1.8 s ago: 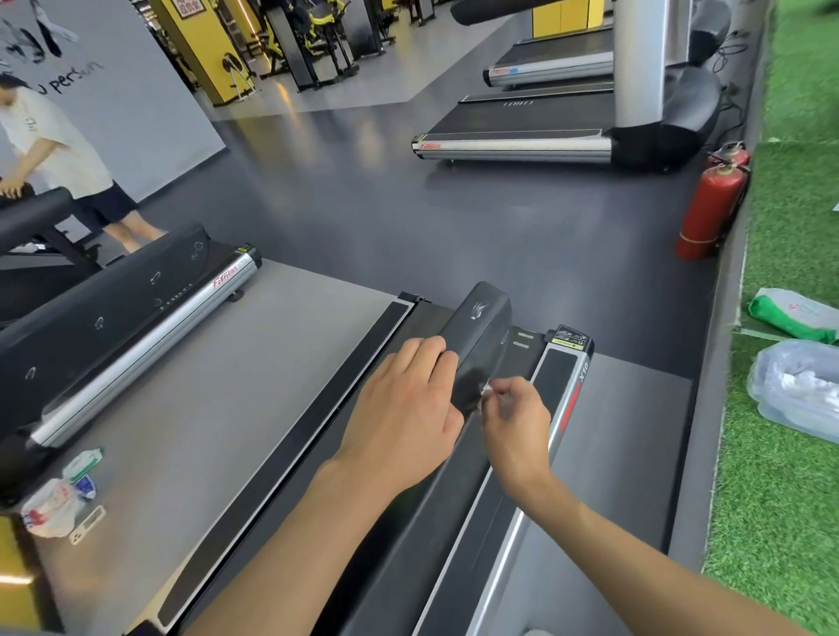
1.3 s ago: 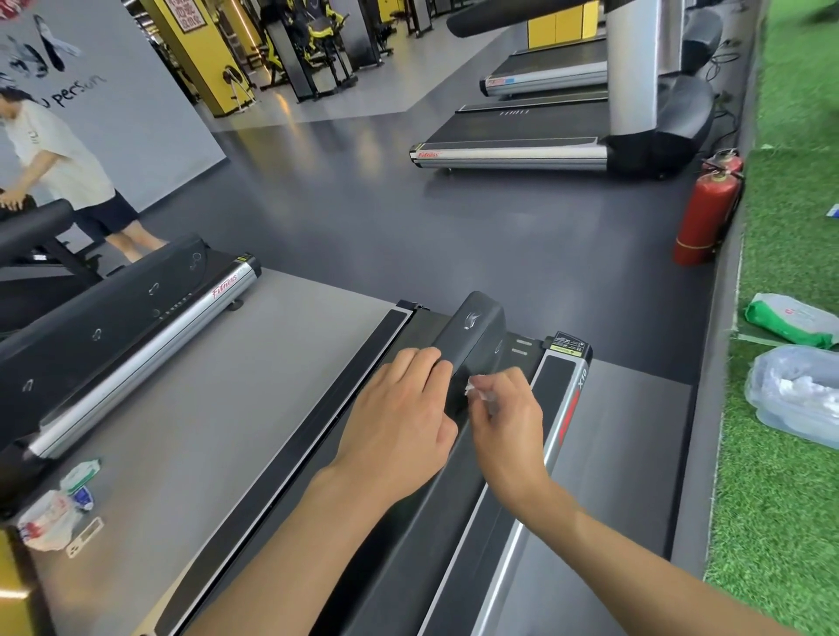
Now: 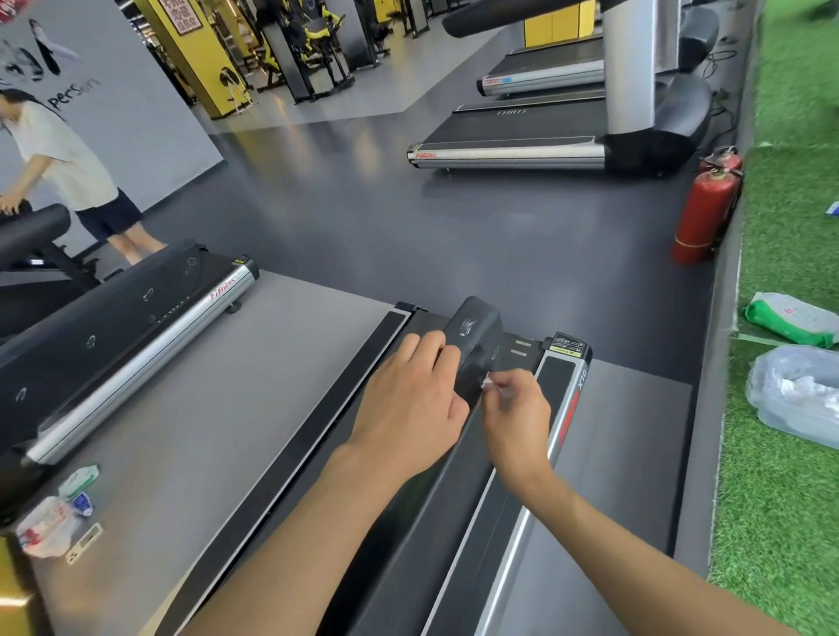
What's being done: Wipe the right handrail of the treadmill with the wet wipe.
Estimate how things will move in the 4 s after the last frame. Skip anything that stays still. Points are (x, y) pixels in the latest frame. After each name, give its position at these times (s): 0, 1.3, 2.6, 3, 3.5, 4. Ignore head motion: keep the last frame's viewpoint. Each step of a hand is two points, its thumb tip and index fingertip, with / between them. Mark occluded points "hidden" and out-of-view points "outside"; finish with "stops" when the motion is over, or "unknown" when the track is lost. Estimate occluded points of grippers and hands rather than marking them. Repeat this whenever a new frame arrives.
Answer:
crumpled white wet wipe: (489, 383) (487, 352) (500, 332) (500, 358) (496, 371) (507, 327)
right hand: (493, 386)/(485, 385) (491, 357)/(479, 353) (503, 331)/(492, 331) (504, 353)/(494, 350) (500, 370)/(488, 369) (512, 320)/(499, 322)

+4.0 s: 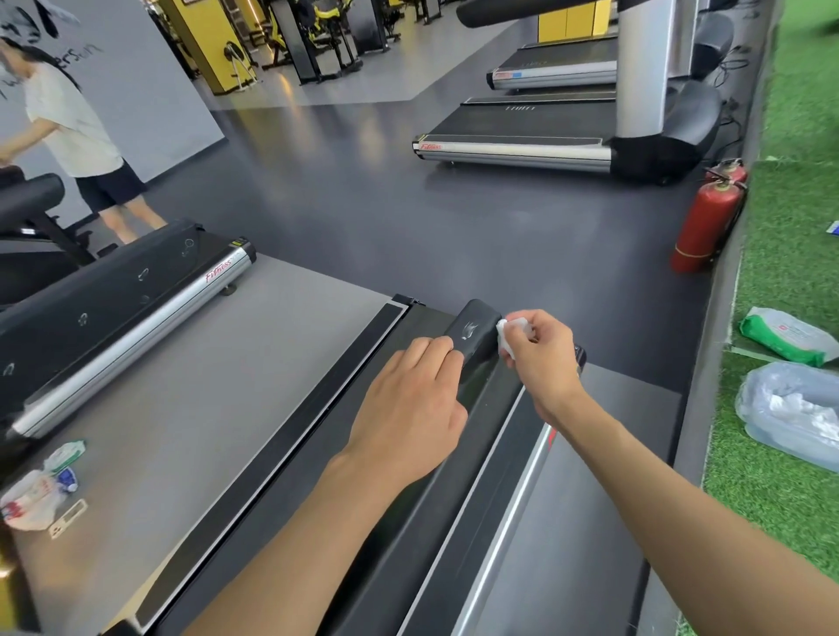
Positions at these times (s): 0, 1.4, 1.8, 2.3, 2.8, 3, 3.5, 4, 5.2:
crumpled white wet wipe: (509, 333) (492, 385) (464, 430) outside outside outside outside outside outside
left hand: (444, 395)/(449, 378) (443, 400)/(449, 378) (378, 432)/(399, 414) outside outside outside outside outside outside
right hand: (514, 326)/(502, 328) (494, 383)/(482, 381) (468, 418)/(449, 422) outside outside outside outside outside outside

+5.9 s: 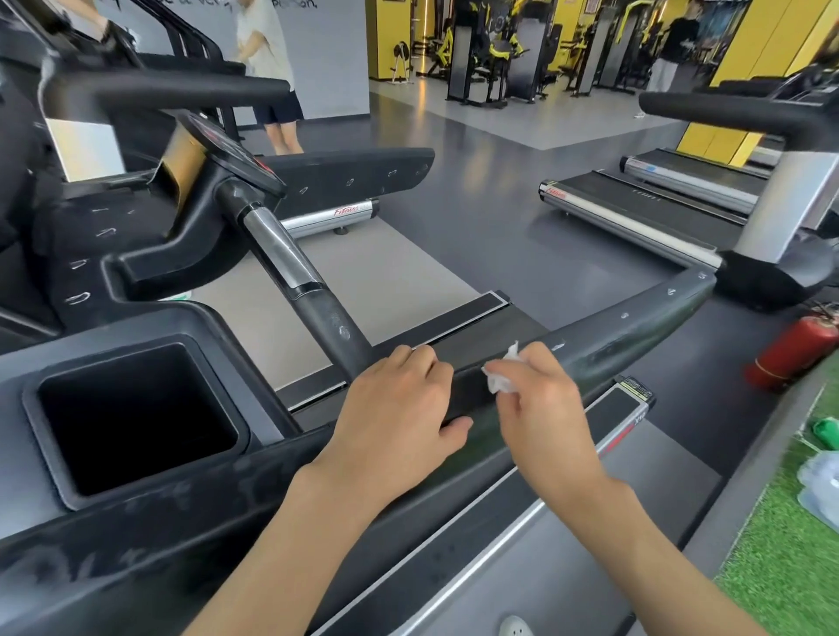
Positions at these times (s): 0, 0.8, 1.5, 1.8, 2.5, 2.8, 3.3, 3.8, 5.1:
crumpled white wet wipe: (502, 375) (514, 364) (519, 370) (521, 348) (588, 354) (543, 357) (526, 335) (573, 341) (571, 352)
left hand: (466, 422)/(435, 395) (467, 423)/(434, 393) (486, 397)/(468, 378) (488, 398)/(468, 378) (514, 383)/(500, 366) (509, 387)/(494, 372) (508, 390)/(494, 373) (523, 382)/(510, 367) (540, 372)/(526, 356)
right hand: (514, 385)/(492, 386) (529, 379)/(508, 378) (526, 382)/(511, 386) (539, 363)/(521, 366) (580, 356)/(561, 352) (542, 364)/(530, 359) (539, 357)/(528, 369) (589, 352)/(572, 357) (578, 364)/(561, 363)

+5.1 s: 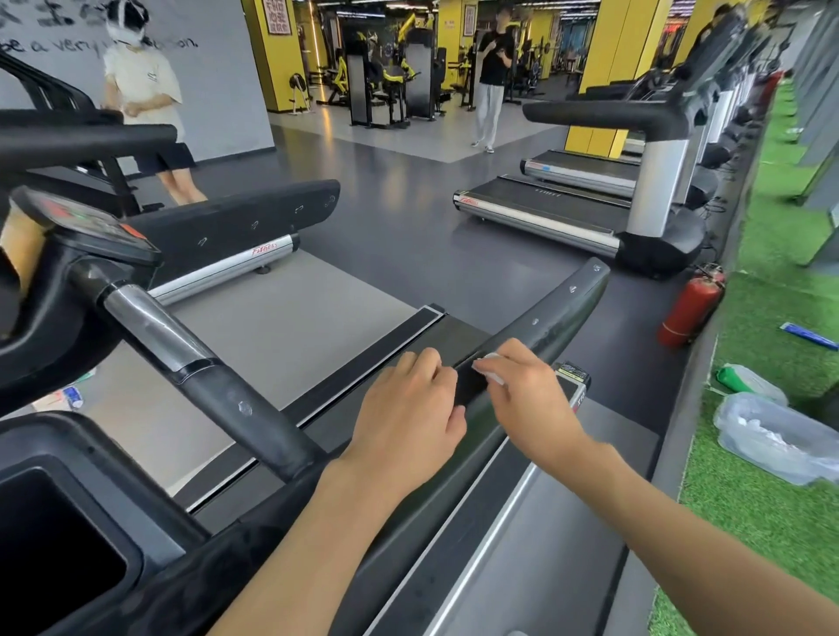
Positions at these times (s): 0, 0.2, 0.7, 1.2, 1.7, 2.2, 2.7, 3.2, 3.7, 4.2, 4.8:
crumpled white wet wipe: (492, 370) (493, 352) (490, 334) (518, 345) (493, 331) (509, 331) (521, 319) (532, 316) (540, 321) (525, 309) (535, 309)
left hand: (463, 399)/(448, 385) (470, 390)/(456, 377) (470, 396)/(454, 383) (484, 386)/(471, 374) (494, 370)/(478, 355) (506, 358)/(490, 348) (508, 354)/(492, 343) (516, 348)/(503, 336) (528, 340)/(514, 328) (532, 338)/(518, 325) (518, 356)/(514, 343)
right hand: (500, 380)/(484, 383) (511, 366)/(497, 375) (515, 353)/(493, 360) (532, 350)/(511, 352) (511, 356)/(496, 363) (529, 356)/(508, 356) (539, 342)/(522, 343) (552, 334)/(534, 333) (557, 334)/(539, 334) (548, 329)/(528, 332) (557, 325)/(537, 328)

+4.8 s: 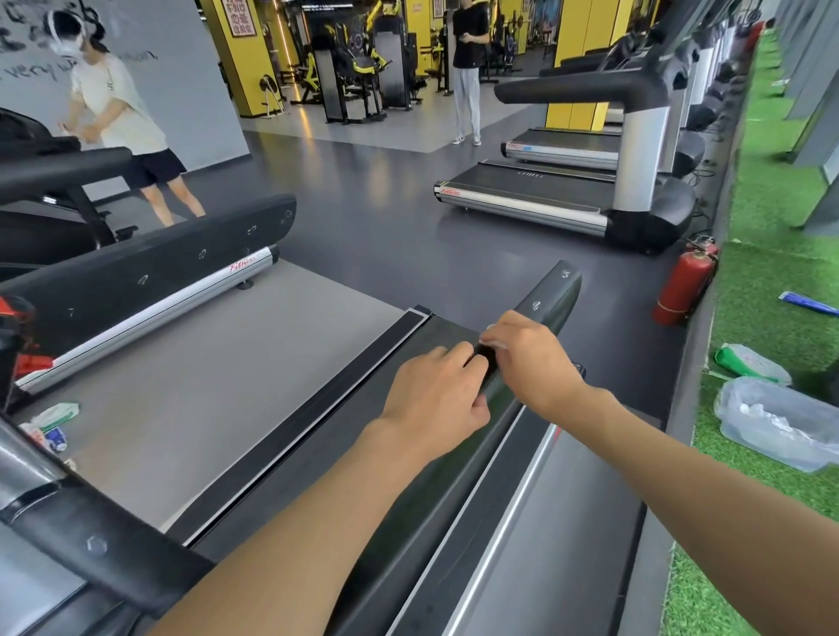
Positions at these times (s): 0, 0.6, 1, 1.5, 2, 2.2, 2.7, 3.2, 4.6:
crumpled white wet wipe: (490, 337) (519, 333) (510, 342) (549, 337) (516, 359) (495, 376) (528, 324) (520, 315) (529, 306)
left hand: (470, 401)/(464, 386) (466, 404)/(462, 393) (491, 373)/(482, 362) (490, 385)/(477, 374) (494, 379)/(483, 347) (490, 378)/(485, 352) (490, 379)/(476, 373) (502, 358)/(495, 358) (521, 336)/(512, 328)
right hand: (516, 354)/(494, 359) (535, 346)/(513, 343) (523, 350)/(505, 352) (537, 341)/(534, 312) (515, 357)/(502, 347) (499, 375)/(479, 358) (547, 336)/(527, 328) (540, 319)/(524, 325) (552, 314)/(529, 316)

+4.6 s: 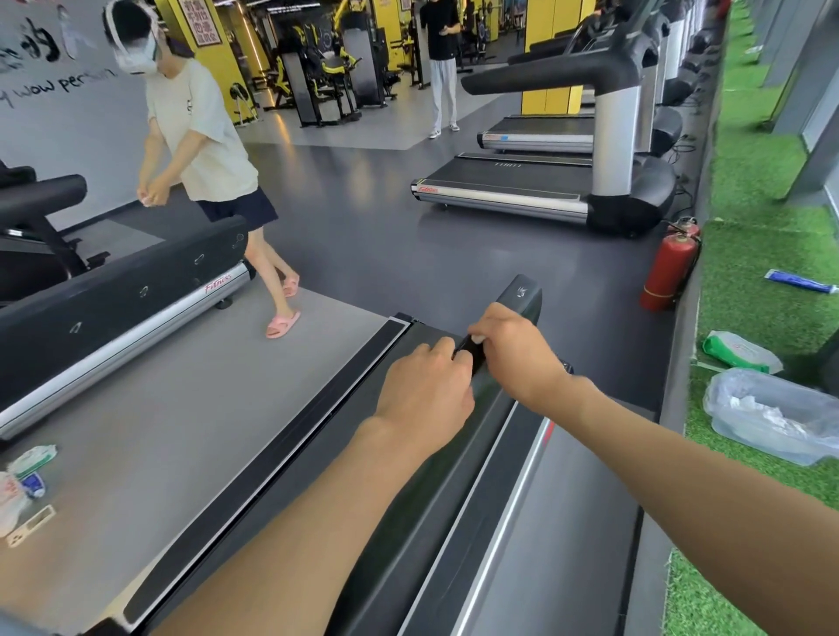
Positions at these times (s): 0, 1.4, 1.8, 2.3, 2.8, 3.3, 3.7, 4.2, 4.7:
crumpled white wet wipe: (477, 337) (495, 313) (489, 321) (501, 311) (506, 298) (525, 297) (514, 289) (514, 302) (541, 273)
left hand: (463, 379)/(454, 369) (482, 353)/(476, 343) (489, 346)/(483, 334) (495, 337)/(489, 332) (504, 330)/(491, 324) (505, 324)/(497, 323) (510, 320)/(497, 313) stops
right hand: (503, 344)/(479, 349) (519, 323)/(502, 328) (509, 327)/(488, 333) (522, 315)/(499, 315) (529, 307)/(508, 308) (543, 301)/(524, 302) (537, 292)/(516, 296) (535, 301)/(513, 301) (552, 277)/(526, 262)

